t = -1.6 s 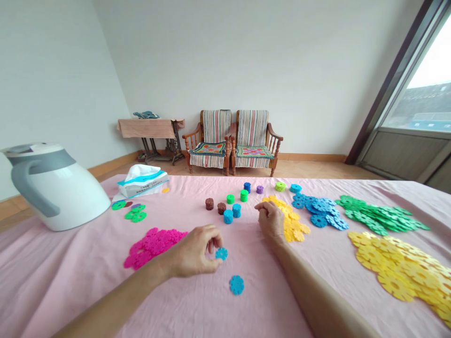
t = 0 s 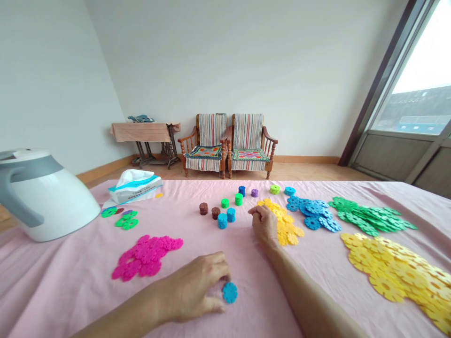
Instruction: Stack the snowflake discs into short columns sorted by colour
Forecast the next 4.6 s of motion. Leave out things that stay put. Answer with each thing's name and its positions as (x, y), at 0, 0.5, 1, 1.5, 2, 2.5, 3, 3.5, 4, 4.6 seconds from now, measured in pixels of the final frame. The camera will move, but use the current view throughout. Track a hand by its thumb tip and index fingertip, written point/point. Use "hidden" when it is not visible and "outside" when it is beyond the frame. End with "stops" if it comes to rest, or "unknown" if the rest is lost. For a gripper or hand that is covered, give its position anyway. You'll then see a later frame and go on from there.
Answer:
light blue snowflake disc: (230, 292) (227, 300) (228, 298) (219, 210) (223, 216) stops
left hand: (225, 316)/(230, 292) (226, 316)/(233, 305) (221, 309)/(230, 293) (220, 216)/(218, 210) (223, 221)/(224, 215) (223, 221)/(222, 216) (191, 263)/(200, 268) (197, 282)/(196, 298) (196, 279)/(202, 294) (149, 275)/(145, 231)
right hand: (258, 215)/(249, 214) (258, 215)/(249, 215) (258, 215)/(248, 215) (257, 215)/(248, 215) (257, 215)/(248, 215) (257, 215)/(248, 215) (251, 218)/(244, 225) (240, 226)/(239, 234) (235, 239)/(234, 243) (228, 244)/(233, 251)

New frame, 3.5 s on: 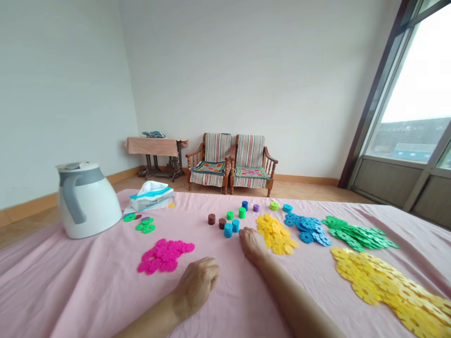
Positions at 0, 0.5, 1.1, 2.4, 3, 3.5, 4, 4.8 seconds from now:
pile of magenta snowflake discs: (163, 254) (163, 254) (168, 256) (231, 260) (223, 265) (235, 264) (237, 272) (244, 278)
left hand: (208, 278)/(208, 290) (208, 274)/(213, 286) (168, 271)/(164, 234) (239, 261)/(242, 244) (197, 274)/(194, 246) (241, 276)/(237, 249) (226, 249)/(230, 237) (241, 279)/(241, 268)
right hand: (243, 235)/(242, 242) (239, 245)/(238, 249) (233, 249)/(237, 257) (246, 235)/(244, 246) stops

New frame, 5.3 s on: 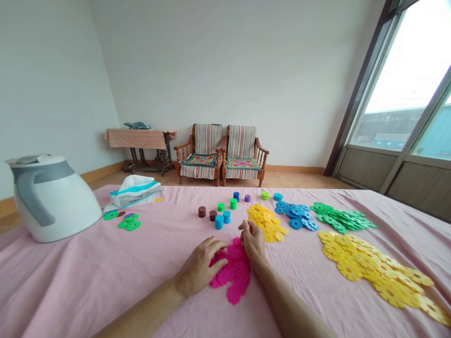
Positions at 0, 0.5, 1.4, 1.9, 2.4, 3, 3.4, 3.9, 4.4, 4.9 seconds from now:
magenta snowflake disc: hidden hidden (204, 242) (202, 245) (198, 225) (196, 228) (196, 228) hidden hidden hidden
left hand: (225, 260)/(231, 252) (221, 256)/(229, 256) (207, 245)/(207, 244) (202, 247)/(204, 247) (199, 230)/(200, 230) (198, 231)/(200, 227) (222, 268)/(228, 258) (200, 228)/(201, 225) (199, 230)/(199, 229) (212, 246)/(212, 241)

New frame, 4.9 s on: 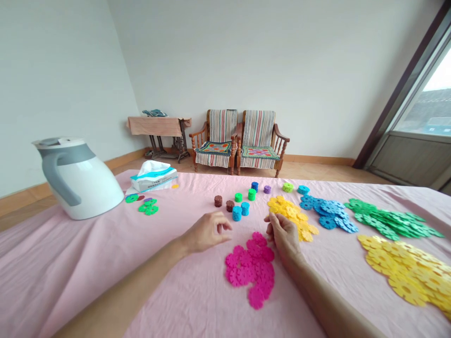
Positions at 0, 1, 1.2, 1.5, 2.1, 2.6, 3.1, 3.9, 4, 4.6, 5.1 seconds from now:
magenta snowflake disc: hidden hidden hidden hidden hidden (231, 261) (230, 260) (208, 212) (210, 213) (212, 216) (212, 216)
left hand: (230, 239)/(230, 233) (211, 216)/(214, 211) (212, 218)/(215, 215) (212, 219)/(215, 217) (213, 219)/(215, 218) (226, 262)/(233, 252) (226, 269)/(235, 262) (208, 216)/(209, 210) (209, 217)/(211, 212) (210, 219)/(214, 217) (234, 246)/(240, 236)

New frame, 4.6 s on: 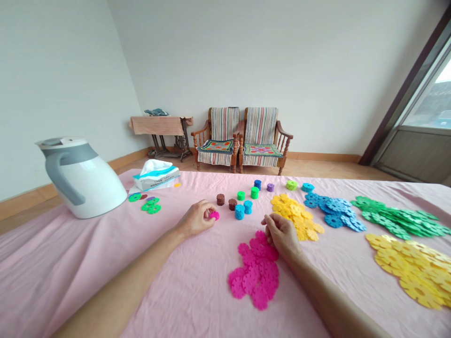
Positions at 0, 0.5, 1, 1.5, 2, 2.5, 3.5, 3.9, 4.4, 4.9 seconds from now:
magenta snowflake disc: (243, 249) (243, 249) (242, 249) (234, 247) (232, 247) (226, 235) (214, 215) hidden hidden hidden
left hand: (213, 218)/(217, 215) (237, 245)/(243, 235) (242, 257)/(249, 250) (232, 255)/(237, 247) (231, 254)/(235, 246) (224, 238)/(230, 232) (215, 216)/(219, 211) (220, 210)/(229, 207) stops

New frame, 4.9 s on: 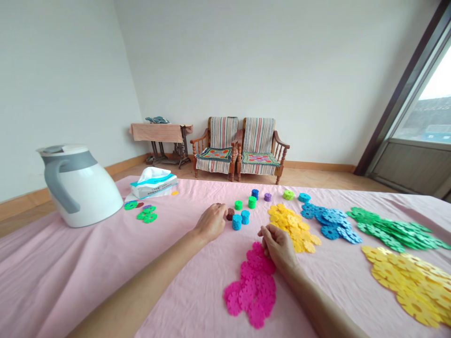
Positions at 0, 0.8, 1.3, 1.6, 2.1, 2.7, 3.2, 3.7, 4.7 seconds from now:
magenta snowflake disc: hidden hidden (244, 272) (216, 222) (212, 223) (212, 225) (212, 225) hidden hidden
magenta snowflake disc: hidden hidden hidden hidden hidden hidden (235, 301) (223, 244) (212, 224)
left hand: (218, 219)/(228, 218) (250, 284)/(255, 269) (246, 284)/(249, 270) (218, 231)/(220, 224) (212, 226)/(215, 224) (221, 233)/(223, 227) (233, 327)/(238, 297) (220, 253)/(223, 245) (214, 228)/(211, 223)

